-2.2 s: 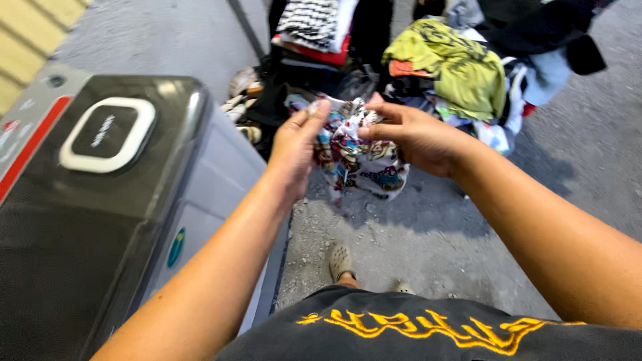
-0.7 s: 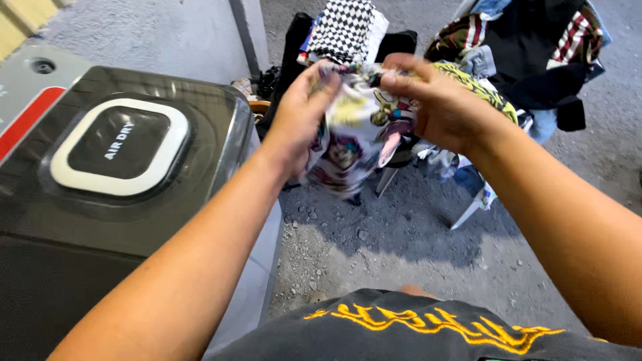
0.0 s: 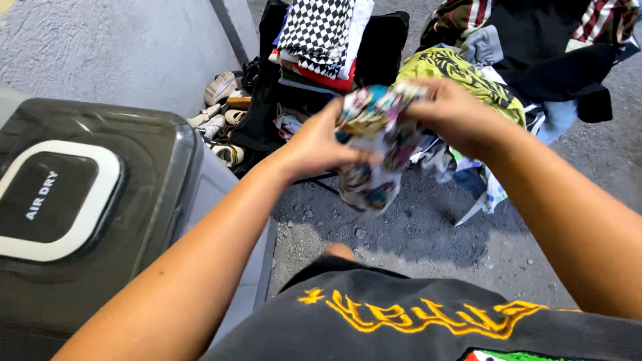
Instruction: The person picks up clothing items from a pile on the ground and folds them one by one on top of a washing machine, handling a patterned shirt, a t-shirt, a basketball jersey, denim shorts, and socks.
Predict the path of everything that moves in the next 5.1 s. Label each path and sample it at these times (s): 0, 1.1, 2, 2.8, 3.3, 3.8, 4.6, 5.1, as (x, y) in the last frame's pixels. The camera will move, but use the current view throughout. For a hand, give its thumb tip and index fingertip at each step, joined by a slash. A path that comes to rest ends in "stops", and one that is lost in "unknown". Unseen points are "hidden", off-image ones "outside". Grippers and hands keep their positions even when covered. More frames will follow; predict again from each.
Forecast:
white cartoon-print garment: (371, 145) (376, 65) (395, 63) stops
grey underwear: (483, 46) (483, 46) outside outside outside (388, 62) (374, 104) (374, 104)
lime green t-shirt with black print: (456, 78) (456, 78) (456, 78) (456, 78) (456, 78) (456, 78) (460, 90) outside
left hand: (374, 159)/(361, 109) (369, 94)/(371, 107) outside outside (427, 1)/outside (361, 75)/(355, 90) (387, 114)/(382, 123) (413, 93)/(403, 96)
right hand: (395, 110)/(383, 103) (469, 59)/(476, 64) outside outside outside (408, 13)/(396, 20) (483, 79)/(491, 81) outside

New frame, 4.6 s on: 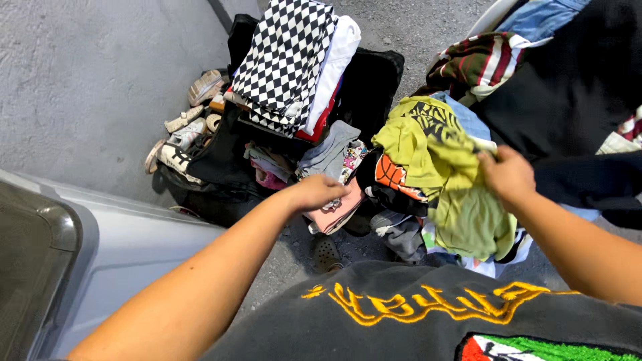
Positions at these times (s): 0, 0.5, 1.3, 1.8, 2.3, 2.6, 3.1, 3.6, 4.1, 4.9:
lime green t-shirt with black print: (446, 170) (534, 82) (445, 192) outside outside outside outside outside outside outside
left hand: (348, 192)/(345, 196) (374, 187)/(368, 177) (395, 180)/(375, 196) (336, 301)/(321, 292) outside outside unknown
right hand: (480, 158)/(491, 158) outside (478, 87)/(444, 101) (410, 310)/(409, 263) outside outside outside outside outside outside

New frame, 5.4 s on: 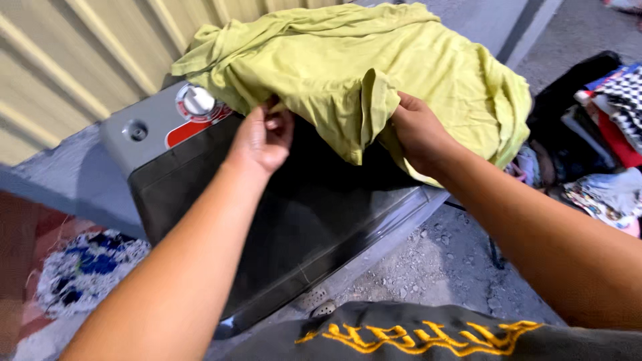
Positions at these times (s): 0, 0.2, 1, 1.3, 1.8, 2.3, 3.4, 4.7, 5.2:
lime green t-shirt with black print: (371, 80) (358, 96) (352, 128) (364, 145) (362, 110) (349, 112) (320, 159) (320, 143) (323, 151)
left hand: (268, 92)/(274, 95) (187, 122)/(190, 120) (207, 210)/(204, 216) (164, 215)/(176, 218) (177, 113)/(175, 136) (150, 141)/(149, 146) (150, 184)/(162, 194) (153, 136)/(140, 132) (193, 81)/(178, 78)
right hand: (374, 100)/(361, 103) (384, 145)/(379, 136) (529, 154)/(511, 149) (573, 182)/(553, 179) (547, 83)/(537, 105) (514, 168)/(515, 176) (249, 103)/(244, 108) (249, 171)/(242, 157) (445, 78)/(445, 56)

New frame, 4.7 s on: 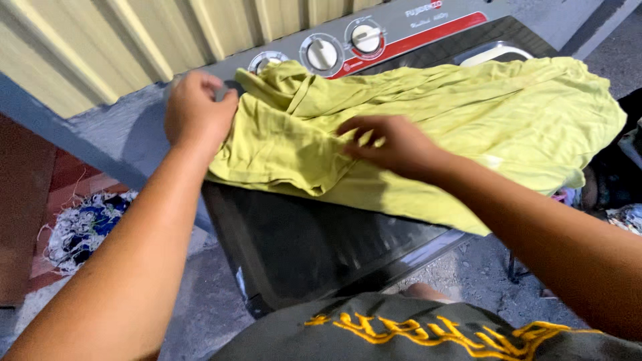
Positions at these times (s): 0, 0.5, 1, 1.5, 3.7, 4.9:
lime green t-shirt with black print: (421, 135) (400, 141) (406, 122) (414, 114) (394, 146) (394, 153)
left hand: (241, 95)/(224, 87) (290, 41)/(271, 34) (333, 46)/(306, 11) (290, 152)/(258, 121) (198, 98)/(188, 117) (269, 189)/(263, 147)
right hand: (349, 152)/(340, 136) (542, 87)/(547, 62) (534, 66)/(559, 45) (399, 145)/(389, 108) (580, 69)/(586, 82) unknown

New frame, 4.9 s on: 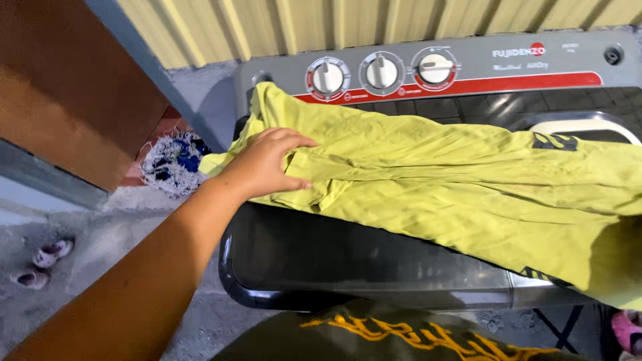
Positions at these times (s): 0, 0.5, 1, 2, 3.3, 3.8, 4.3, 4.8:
lime green t-shirt with black print: (441, 186) (423, 186) (397, 180) (432, 176) (461, 199) (469, 196) (469, 185) (480, 182)
left hand: (306, 185)/(312, 146) (306, 168)/(303, 149) (272, 179)/(256, 148) (291, 158)/(298, 135) (305, 163)/(332, 145) (315, 138)/(324, 142) (315, 116)/(310, 139) (310, 133)/(300, 125)

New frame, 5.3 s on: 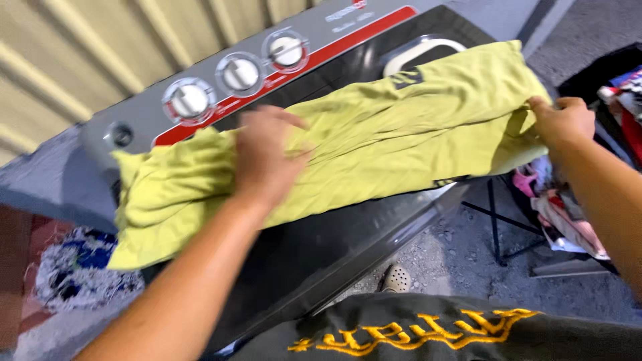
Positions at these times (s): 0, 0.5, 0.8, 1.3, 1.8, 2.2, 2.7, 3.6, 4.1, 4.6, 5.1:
lime green t-shirt with black print: (336, 155) (359, 155) (343, 165) (328, 170) (297, 190) (344, 176) (275, 184) (412, 51) (419, 136) (569, 224) outside
left hand: (307, 155)/(300, 130) (374, 141)/(370, 136) (397, 181)/(390, 134) (310, 114)/(302, 93) (377, 188)/(356, 146) (388, 127)/(393, 122) (212, 201)/(199, 184) (320, 22)/(396, 52) (411, 102)/(413, 90) (557, 172)/(553, 178) outside
right hand: (532, 100)/(560, 106) (596, 99)/(603, 99) (545, 121)/(554, 145) (394, 113)/(416, 78) (423, 142)/(430, 150) (436, 53)/(425, 57) (238, 217)/(239, 178) (412, 111)/(414, 70) (478, 142)/(464, 139) (635, 244)/(623, 225) outside

